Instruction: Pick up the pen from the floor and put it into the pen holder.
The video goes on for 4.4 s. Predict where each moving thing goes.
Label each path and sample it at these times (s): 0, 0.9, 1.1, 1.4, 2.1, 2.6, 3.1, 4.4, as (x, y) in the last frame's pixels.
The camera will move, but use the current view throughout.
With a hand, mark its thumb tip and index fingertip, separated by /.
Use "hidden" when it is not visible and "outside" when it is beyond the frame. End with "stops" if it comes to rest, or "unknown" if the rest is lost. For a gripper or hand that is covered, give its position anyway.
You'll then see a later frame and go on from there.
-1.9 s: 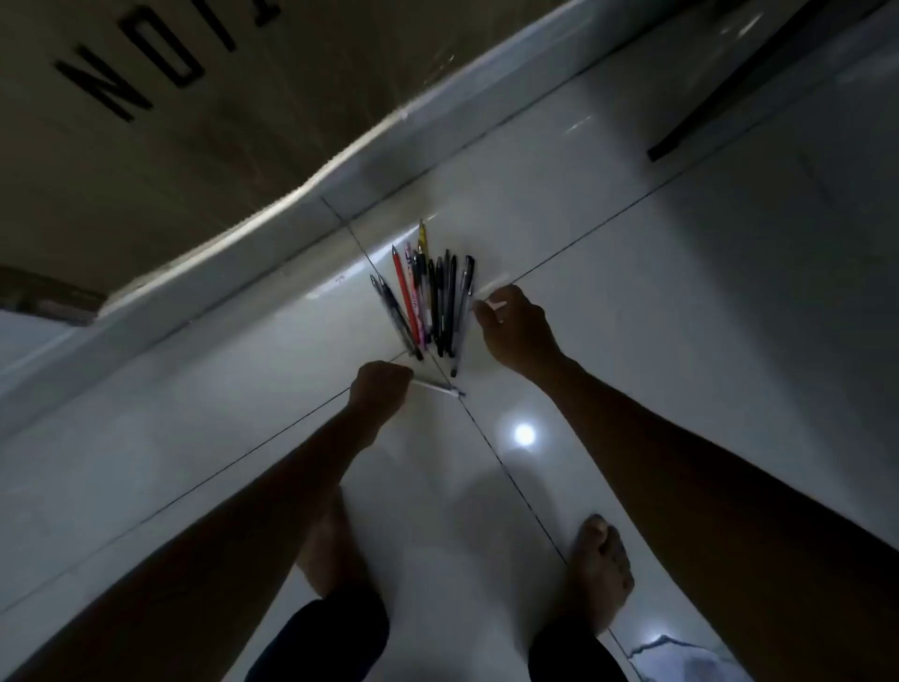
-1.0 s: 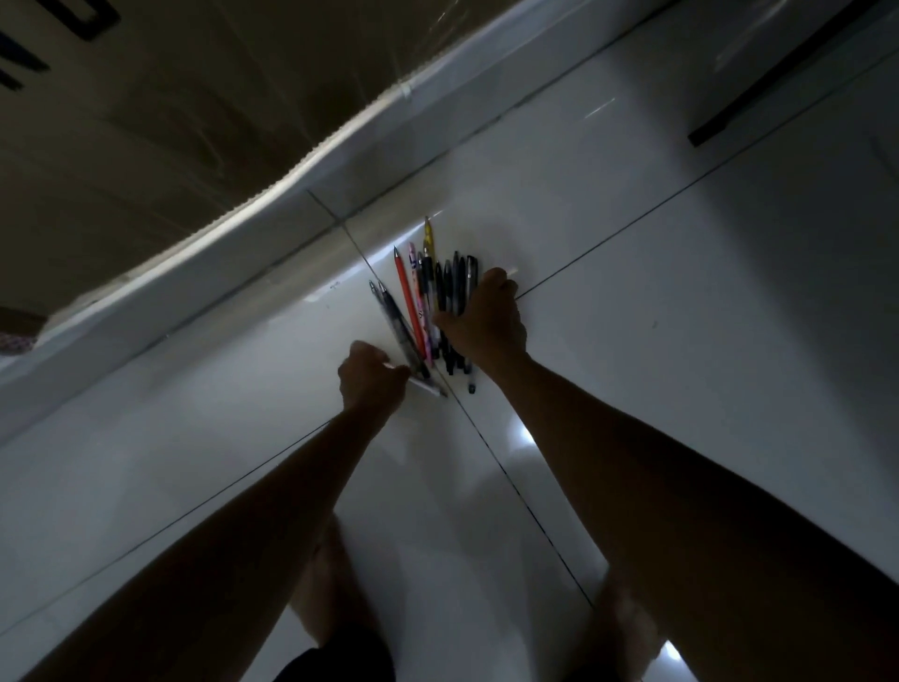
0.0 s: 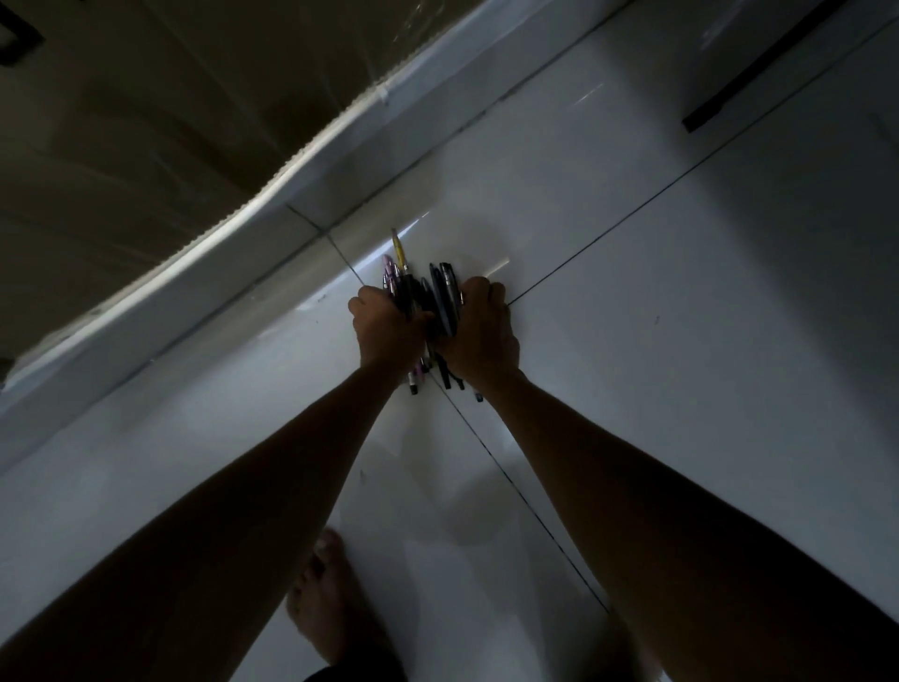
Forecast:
bunch of colored pens and pencils: (407, 316) (411, 329) (412, 333) (418, 336) (407, 349) (385, 355) (381, 359) hidden
bunch of black pens: (451, 321) (457, 324) (459, 325) (466, 333) (483, 342) (439, 336) (435, 341) hidden
left hand: (428, 316)/(390, 300) (417, 334)/(399, 322) (422, 342)/(403, 330) (421, 335)/(404, 332) (407, 343)/(399, 341) (410, 357)/(404, 352) (395, 342)/(401, 346) unknown
right hand: (422, 322)/(462, 293) (456, 341)/(474, 306) (454, 344)/(478, 308) (463, 344)/(483, 314) (474, 343)/(498, 325) (429, 341)/(454, 314) (427, 351)/(444, 334) unknown

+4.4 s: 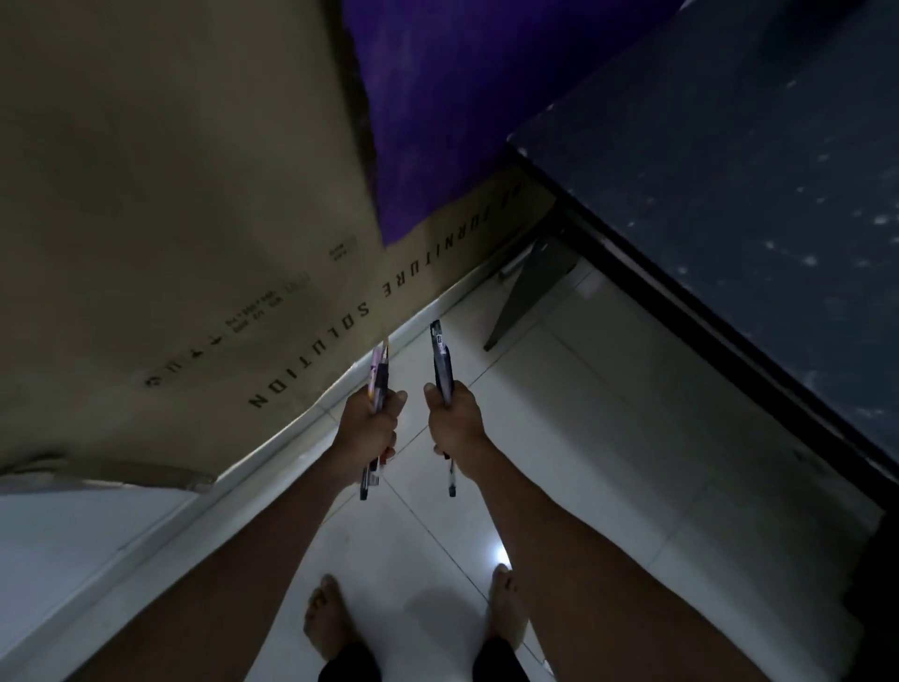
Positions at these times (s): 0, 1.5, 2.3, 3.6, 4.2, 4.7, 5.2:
bunch of colored pens and pencils: (375, 416) outside outside outside outside outside outside
bunch of black pens: (445, 397) outside outside outside outside outside outside
left hand: (402, 392)/(392, 408) outside outside outside outside outside outside
right hand: (428, 383)/(431, 394) outside outside outside outside outside outside

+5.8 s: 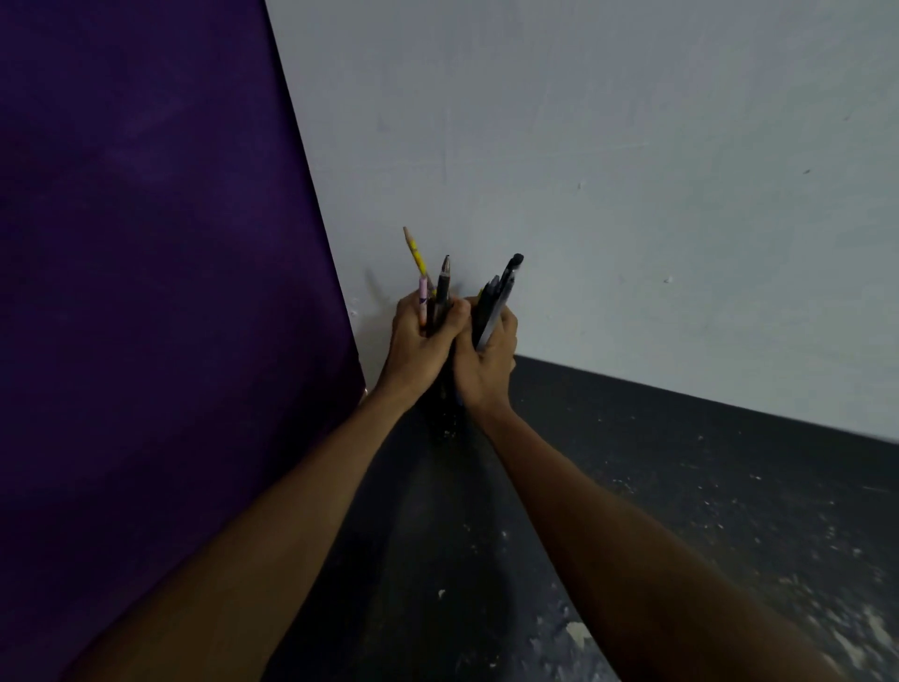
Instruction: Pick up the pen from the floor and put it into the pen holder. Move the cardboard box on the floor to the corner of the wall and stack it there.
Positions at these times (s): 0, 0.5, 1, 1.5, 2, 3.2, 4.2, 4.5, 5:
bunch of colored pens and pencils: (431, 309) (437, 315) (438, 316) (438, 317) (441, 330) (444, 332) (444, 332) (444, 332) hidden
bunch of black pens: (487, 316) (479, 328) (476, 321) (477, 321) (475, 338) (473, 332) (473, 332) (473, 332) hidden
left hand: (465, 302)/(456, 300) (437, 270)/(454, 285) (428, 269)/(459, 285) (440, 264)/(458, 272) (452, 303)/(452, 283) (396, 329)/(391, 317) outside unknown
right hand: (461, 308)/(463, 290) (448, 318)/(473, 296) (440, 308)/(448, 298) (450, 322)/(452, 308) (452, 346)/(459, 338) (452, 362)/(465, 301) outside unknown

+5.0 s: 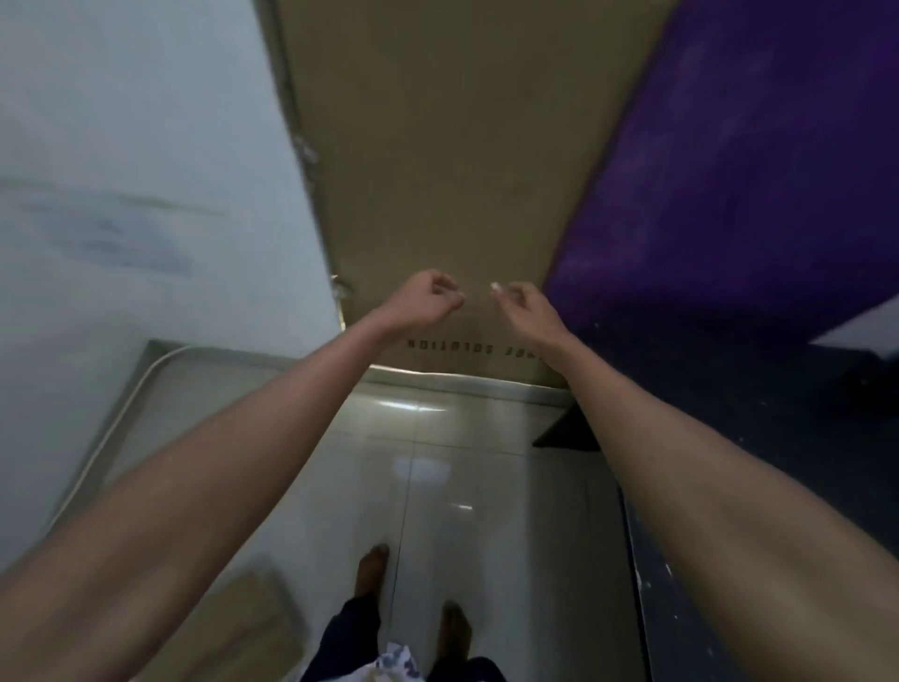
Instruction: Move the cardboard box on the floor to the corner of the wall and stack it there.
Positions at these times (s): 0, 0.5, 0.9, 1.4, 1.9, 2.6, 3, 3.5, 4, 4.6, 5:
cardboard box with clear tape: (239, 633) (239, 633) (239, 633) (239, 633) (239, 633) (239, 633) (239, 633) (239, 633) (232, 673) (248, 648) (196, 626)
left hand: (464, 295)/(456, 288) (185, 434)/(175, 427) outside outside outside outside outside outside outside outside outside
right hand: (491, 285)/(508, 287) (254, 364)/(279, 357) (84, 427)/(130, 409) (44, 402)/(90, 391) (56, 440)/(89, 430) (32, 567)/(71, 540) (18, 638)/(49, 611) (100, 636)/(114, 622) (138, 639)/(147, 635) (144, 606)/(169, 638) (59, 592)/(92, 610)

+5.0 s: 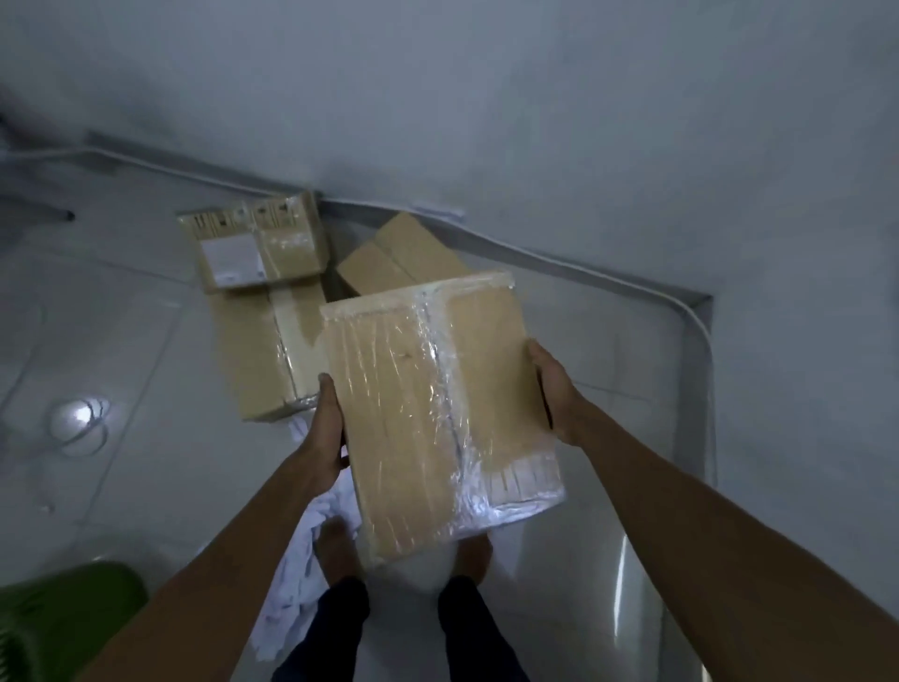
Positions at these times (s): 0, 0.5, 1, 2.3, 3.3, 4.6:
cardboard box with clear tape: (441, 415) (549, 377) (627, 390) (616, 390) (594, 362) (624, 361)
left hand: (327, 370)/(383, 396) (468, 246)/(523, 311) (755, 277)/(679, 322) (686, 319)/(645, 328) (617, 332)/(602, 337) (634, 318)/(602, 315)
right hand: (532, 341)/(499, 361) (737, 333)/(695, 357) outside/(866, 371) (766, 358)/(758, 373) (661, 387)/(657, 423) (689, 390)/(702, 413)

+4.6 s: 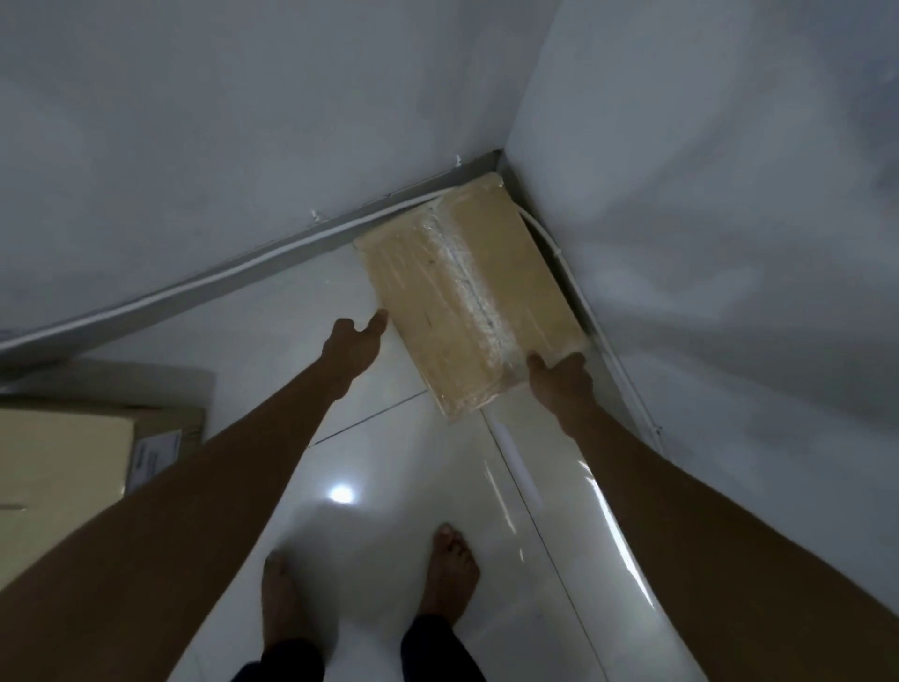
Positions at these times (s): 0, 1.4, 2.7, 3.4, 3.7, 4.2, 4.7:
cardboard box with clear tape: (471, 293) (493, 264) stops

